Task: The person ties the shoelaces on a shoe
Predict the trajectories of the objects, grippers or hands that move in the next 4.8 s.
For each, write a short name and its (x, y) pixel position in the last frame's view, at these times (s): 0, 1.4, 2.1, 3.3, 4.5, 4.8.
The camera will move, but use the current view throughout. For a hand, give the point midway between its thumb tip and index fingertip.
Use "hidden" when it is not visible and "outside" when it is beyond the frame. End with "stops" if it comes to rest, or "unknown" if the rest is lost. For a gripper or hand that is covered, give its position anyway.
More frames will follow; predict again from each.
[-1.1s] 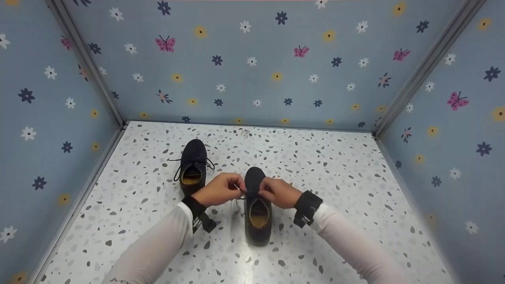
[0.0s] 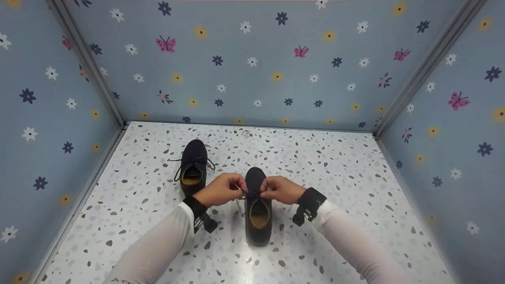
left hand: (239, 189) (244, 201) (242, 185) (251, 189) (245, 187) (246, 186)
right hand: (256, 191) (255, 190) (255, 191) (256, 189) (264, 193) (267, 187)

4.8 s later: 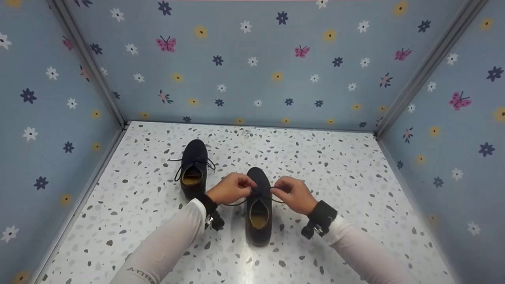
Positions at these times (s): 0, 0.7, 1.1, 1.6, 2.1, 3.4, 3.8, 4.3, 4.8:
left hand: (247, 186) (242, 188) (244, 189) (242, 187) (239, 187) (236, 186) (236, 184) (230, 186) (229, 188)
right hand: (267, 187) (273, 186) (271, 187) (274, 185) (280, 186) (285, 183) (287, 182) (286, 184) (289, 187)

